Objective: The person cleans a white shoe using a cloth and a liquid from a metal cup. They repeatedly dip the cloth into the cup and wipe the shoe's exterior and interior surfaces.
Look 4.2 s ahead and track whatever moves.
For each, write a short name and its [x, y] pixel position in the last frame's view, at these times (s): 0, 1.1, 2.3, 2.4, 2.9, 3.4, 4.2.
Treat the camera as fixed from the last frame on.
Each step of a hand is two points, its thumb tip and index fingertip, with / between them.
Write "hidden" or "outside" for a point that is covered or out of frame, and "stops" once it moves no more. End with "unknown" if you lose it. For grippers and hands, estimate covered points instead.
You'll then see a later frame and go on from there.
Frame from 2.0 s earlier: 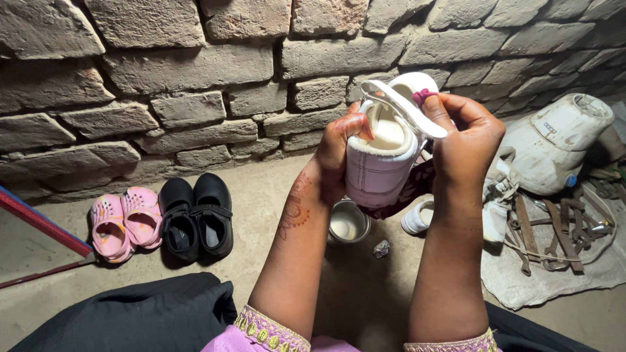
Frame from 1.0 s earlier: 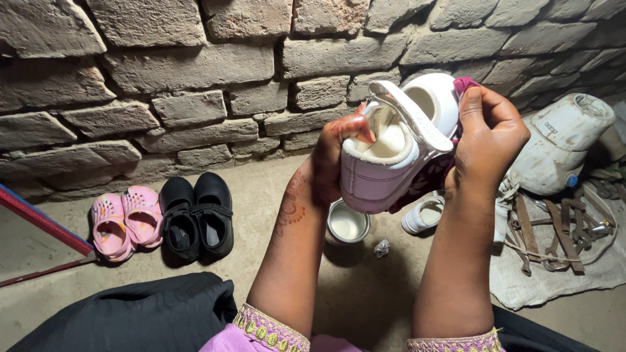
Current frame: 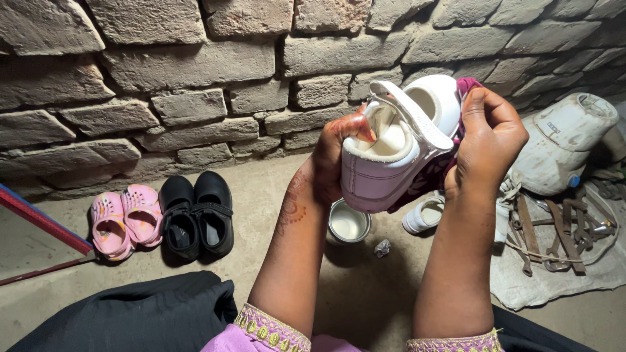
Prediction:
white strap shoe: [397, 142] [380, 129] [367, 118] [366, 117] [378, 122] [396, 136] [385, 129]
maroon patterned cloth: [432, 173] [411, 173] [389, 182] [389, 182] [403, 179] [425, 176] [413, 179]
left hand: [367, 131]/[394, 117] [353, 119]/[377, 112] [346, 106]/[372, 99] [345, 106]/[370, 99] [355, 108]/[380, 101] [374, 124]/[391, 106] [359, 115]/[373, 105]
right hand: [475, 90]/[470, 89] [437, 94]/[433, 91] [407, 97]/[405, 94] [407, 98]/[405, 95] [421, 95]/[420, 92] [448, 90]/[449, 89] [423, 99]/[425, 95]

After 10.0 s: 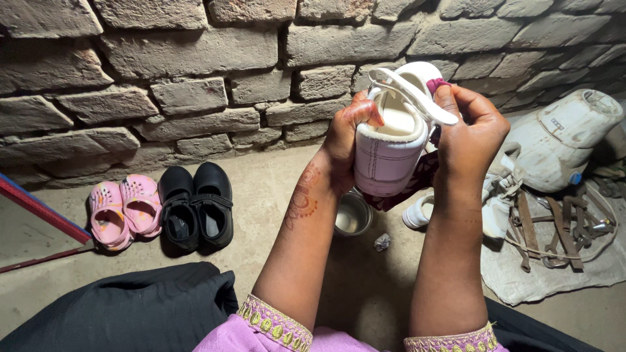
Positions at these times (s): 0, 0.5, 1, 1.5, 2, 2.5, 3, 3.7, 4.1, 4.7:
white strap shoe: [396, 128] [394, 128] [399, 129] [401, 132] [393, 130] [401, 134] [404, 138] [398, 137] [402, 141] [406, 142]
maroon patterned cloth: [424, 172] [423, 172] [427, 172] [430, 174] [422, 174] [430, 175] [436, 174] [428, 176] [436, 176] [444, 172]
left hand: [377, 113]/[392, 100] [375, 112]/[392, 100] [376, 114]/[392, 103] [380, 118]/[399, 103] [373, 113]/[390, 105] [381, 121]/[396, 107] [384, 118]/[398, 118] [378, 114]/[387, 126] [382, 128]/[394, 136] [381, 148]/[410, 106]
right hand: [442, 88]/[444, 86] [441, 89]/[441, 89] [444, 89]/[446, 87] [449, 88]/[452, 86] [434, 93]/[436, 92] [451, 89]/[453, 87] [462, 86]/[465, 86] [439, 91]/[441, 89] [460, 87]/[463, 83] [471, 86]/[476, 83]

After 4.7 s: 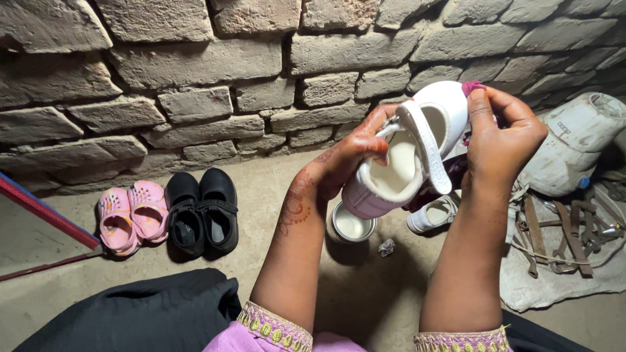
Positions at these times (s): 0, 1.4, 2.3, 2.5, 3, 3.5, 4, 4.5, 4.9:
white strap shoe: [409, 147] [414, 127] [410, 118] [414, 121] [397, 123] [396, 131] [407, 125] [399, 132] [398, 134]
maroon patterned cloth: [447, 176] [431, 177] [422, 178] [432, 176] [401, 181] [413, 186] [448, 188] [417, 178] [414, 182]
left hand: [384, 153]/[413, 111] [391, 150]/[388, 104] [382, 142]/[384, 86] [382, 146]/[387, 75] [372, 147]/[378, 69] [373, 151]/[391, 81] [373, 150]/[385, 78] [374, 151]/[389, 81] [373, 154]/[394, 82]
right hand: [474, 91]/[479, 87] [478, 86]/[485, 82] [455, 86]/[471, 77] [471, 86]/[482, 78] [411, 108]/[411, 96] [419, 100]/[423, 88] [472, 92]/[479, 86] [426, 93]/[431, 85] [424, 88]/[432, 80]

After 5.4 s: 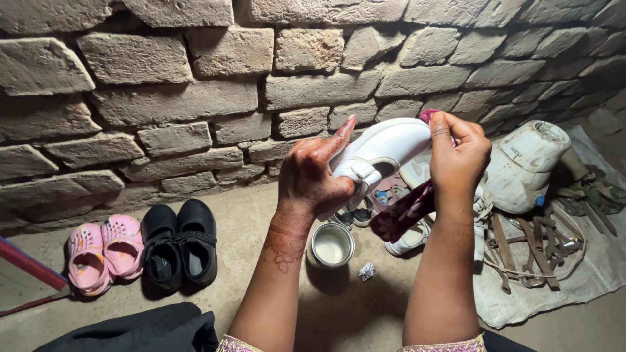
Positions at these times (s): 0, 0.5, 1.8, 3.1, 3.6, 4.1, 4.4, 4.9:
white strap shoe: [379, 158] [377, 162] [366, 152] [370, 158] [376, 162] [366, 147] [353, 140] [363, 157]
maroon patterned cloth: [407, 209] [399, 199] [372, 212] [387, 204] [402, 200] [386, 197] [366, 210] [386, 199]
left hand: [344, 173]/[354, 114] [342, 169]/[350, 123] [335, 163]/[342, 132] [338, 167]/[350, 138] [341, 170]/[354, 143] [325, 161]/[342, 133] [321, 154]/[330, 135] [329, 166]/[347, 149]
right hand: [435, 115]/[438, 112] [439, 119]/[442, 110] [368, 139]/[374, 121] [395, 128]/[405, 116] [442, 121]/[443, 114] [414, 129]/[417, 125] [379, 136]/[384, 131] [396, 129]/[407, 120]

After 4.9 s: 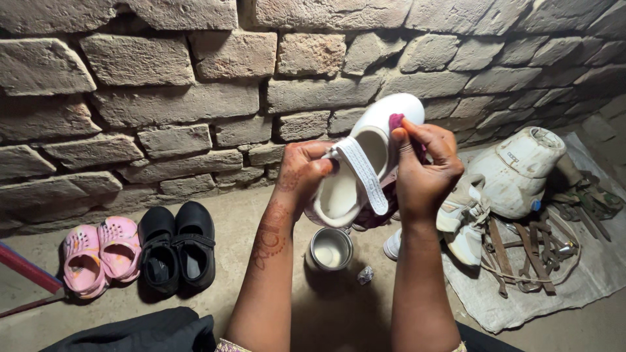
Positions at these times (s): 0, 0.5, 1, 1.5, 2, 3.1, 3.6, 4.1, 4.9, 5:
white strap shoe: [364, 158] [376, 170] [372, 158] [360, 146] [346, 143] [369, 165] [355, 152] [331, 143] [317, 141] [318, 140]
maroon patterned cloth: [386, 200] [404, 199] [396, 185] [372, 205] [359, 210] [398, 198] [371, 206] [345, 213] [338, 218] [340, 218]
left hand: [331, 168]/[348, 150] [344, 178]/[361, 154] [335, 167]/[351, 151] [329, 158]/[338, 153] [318, 154]/[324, 146] [336, 169]/[340, 170] [323, 160]/[333, 151] [301, 150]/[312, 147] stops
right hand: [397, 132]/[407, 122] [444, 120]/[443, 117] [438, 126]/[430, 130] [405, 128]/[408, 128] [370, 141]/[373, 136] [436, 127]/[436, 125] [401, 134]/[403, 131] [361, 145]/[362, 141] [345, 153]/[346, 151] [347, 153]/[348, 151]

